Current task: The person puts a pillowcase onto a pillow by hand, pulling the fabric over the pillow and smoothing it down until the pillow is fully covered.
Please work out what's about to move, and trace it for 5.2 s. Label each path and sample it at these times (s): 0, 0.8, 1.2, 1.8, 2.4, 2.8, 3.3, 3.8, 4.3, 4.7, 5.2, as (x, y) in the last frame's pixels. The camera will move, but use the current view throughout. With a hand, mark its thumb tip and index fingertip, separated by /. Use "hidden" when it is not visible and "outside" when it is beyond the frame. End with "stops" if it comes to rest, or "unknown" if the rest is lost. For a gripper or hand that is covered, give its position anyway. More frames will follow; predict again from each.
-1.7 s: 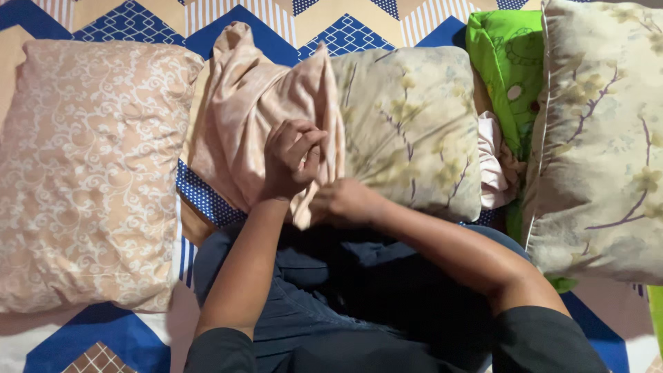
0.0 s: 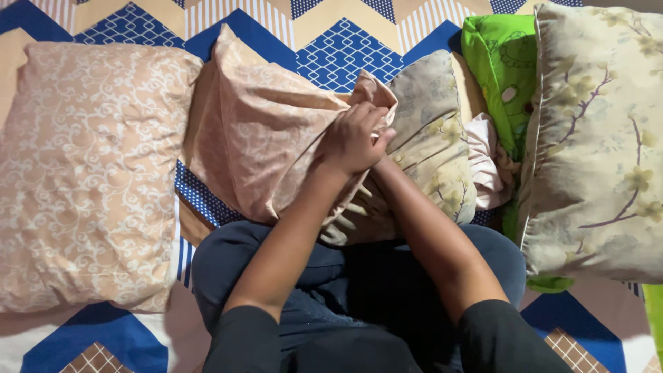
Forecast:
peach swirl-patterned pillowcase: (278, 130) (268, 130) (270, 124) (282, 121) (290, 116) (294, 110) (295, 114) (292, 111) (294, 121) (279, 116) (254, 80)
small beige floral pillow: (399, 150) (376, 141) (378, 140) (379, 128) (382, 129) (385, 129) (382, 130) (377, 125) (379, 128) (375, 118) (381, 75)
left hand: (387, 132)/(385, 113) (342, 174)/(314, 170) (319, 138)/(310, 134) (353, 159)/(342, 158) (352, 181)/(339, 152) (304, 155)/(319, 138) (337, 173)/(330, 157) (334, 153)/(328, 145) (363, 176)/(358, 174) (317, 153)/(327, 126) (308, 56)/(303, 39)
right hand: (376, 117)/(370, 108) (394, 111)/(392, 105) (336, 198)/(325, 171) (343, 160)/(344, 143) (379, 119)/(385, 106) (386, 119)/(399, 97) (351, 163)/(347, 141) (346, 170)/(345, 150) (351, 171)/(351, 158) (363, 156)/(367, 141) (376, 51)/(381, 16)

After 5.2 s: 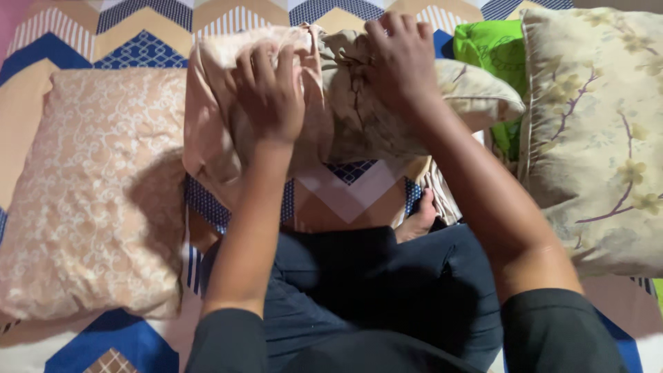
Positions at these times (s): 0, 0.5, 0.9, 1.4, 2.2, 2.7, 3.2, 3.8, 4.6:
peach swirl-patterned pillowcase: (254, 102) (256, 96) (249, 92) (258, 97) (258, 116) (252, 134) (250, 134) (254, 154) (248, 162)
small beige floral pillow: (368, 91) (363, 91) (357, 82) (358, 100) (357, 117) (355, 158) (351, 156) (356, 161) (359, 172)
left hand: (302, 78)/(296, 64) (328, 159)/(316, 149) (320, 162)/(315, 159) (327, 161)/(320, 166) (333, 176)/(328, 173) (317, 147)/(310, 137) (329, 149)/(309, 144) (333, 157)/(325, 157) (326, 117)/(321, 114)
right hand: (362, 70)/(364, 41) (342, 118)/(338, 92) (345, 163)/(342, 165) (342, 170)/(348, 181) (356, 178)/(344, 159) (338, 223)/(322, 213) (337, 242)/(338, 218) (383, 212)/(358, 202) (331, 149)/(338, 140)

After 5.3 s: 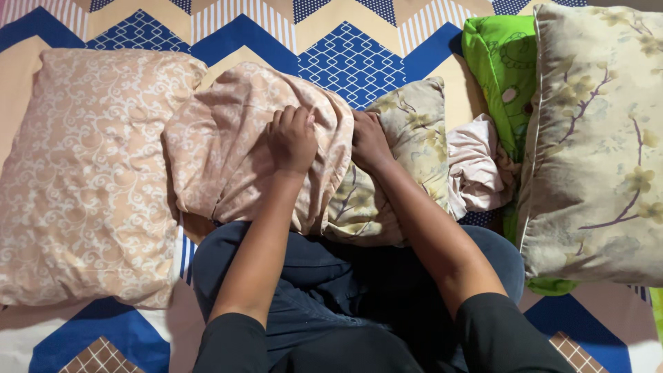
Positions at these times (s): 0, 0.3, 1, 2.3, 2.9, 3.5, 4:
peach swirl-patterned pillowcase: (259, 147) (259, 148) (258, 144) (273, 153) (276, 161) (282, 155) (279, 154)
small beige floral pillow: (365, 166) (365, 166) (365, 163) (370, 166) (377, 166) stops
left hand: (314, 118)/(309, 117) (313, 111)/(298, 103) (300, 107)/(296, 113) (308, 115)/(305, 120) (352, 158)/(350, 152) (306, 134)/(304, 134) (264, 95)/(261, 96)
right hand: (335, 138)/(335, 116) (335, 139)/(334, 121) (333, 141)/(331, 124) (337, 143)/(337, 124) (333, 116)/(339, 113) (359, 98)/(363, 101) (348, 108)/(350, 112)

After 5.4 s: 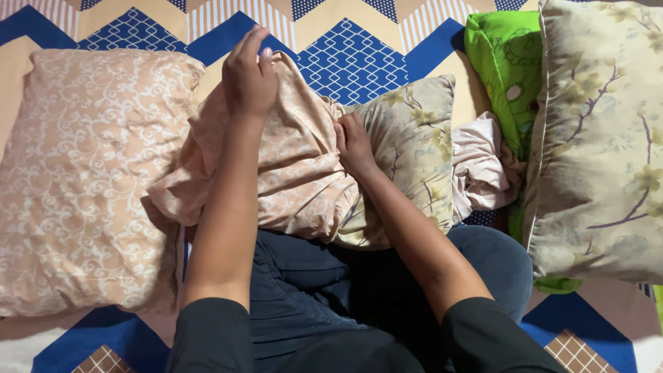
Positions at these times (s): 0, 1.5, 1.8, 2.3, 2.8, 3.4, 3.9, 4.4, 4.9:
peach swirl-patterned pillowcase: (269, 153) (254, 147) (258, 152) (269, 135) (266, 133) (279, 114) stops
small beige floral pillow: (375, 166) (370, 161) (373, 163) (377, 162) (378, 163) (380, 156) (379, 155) (385, 156) (385, 156)
left hand: (270, 54)/(270, 46) (295, 121)/(288, 126) (325, 145)/(319, 148) (327, 160)/(314, 151) (299, 157)/(299, 151) (291, 147)/(261, 128) (287, 159)/(289, 157) (261, 151)/(256, 153) (249, 162)/(248, 149)
right hand: (336, 125)/(339, 126) (339, 115)/(341, 123) (334, 117)/(339, 119) (364, 97)/(368, 105) (317, 145)/(311, 118) (364, 107)/(362, 99) (349, 115)/(344, 99) (319, 137)/(316, 121) (291, 165)/(283, 138)

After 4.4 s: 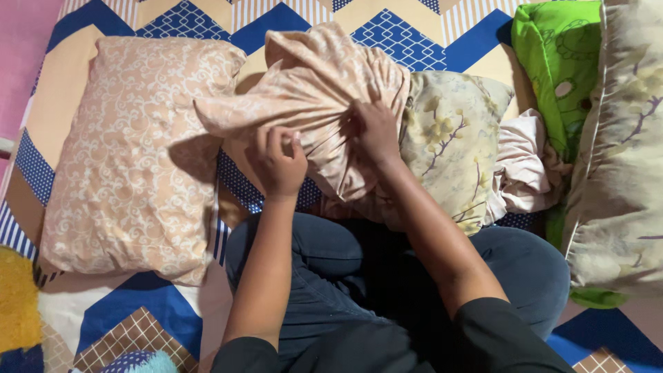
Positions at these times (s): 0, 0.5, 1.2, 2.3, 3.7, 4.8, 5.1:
peach swirl-patterned pillowcase: (316, 104) (314, 103) (317, 103) (312, 115) (310, 122) stops
left hand: (295, 136)/(290, 137) (283, 147)/(283, 135) (282, 137)/(294, 142) (332, 155)/(325, 158) (319, 146)/(318, 146) (333, 122)/(314, 115) (343, 134)/(350, 131)
right hand: (352, 124)/(350, 108) (323, 151)/(316, 124) (311, 162)/(306, 151) (345, 124)/(345, 104) (391, 101)/(394, 92) (392, 100)/(395, 93) (368, 88)/(376, 69)

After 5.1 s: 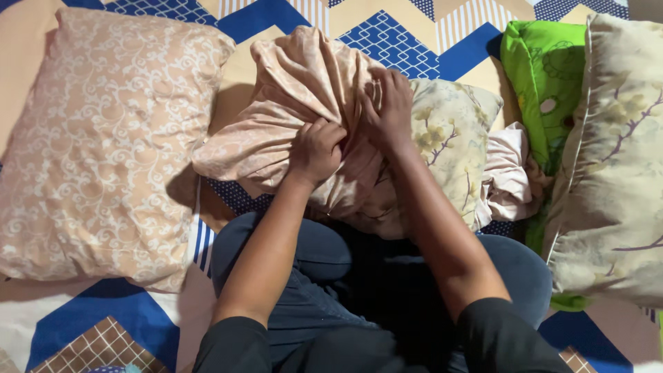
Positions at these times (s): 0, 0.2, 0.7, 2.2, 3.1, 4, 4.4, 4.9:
left hand: (335, 137)/(342, 134) (342, 141)/(342, 137) (302, 127)/(283, 106) (292, 111)/(289, 103) (223, 135)/(206, 121) (241, 175)/(240, 174) (266, 167)/(257, 169) (287, 168)/(281, 170)
right hand: (364, 92)/(373, 73) (348, 92)/(351, 81) (377, 96)/(378, 102) (359, 81)/(362, 81) (307, 142)/(314, 127) (314, 147)/(309, 131) (304, 148)/(308, 137) (314, 144)/(312, 135)

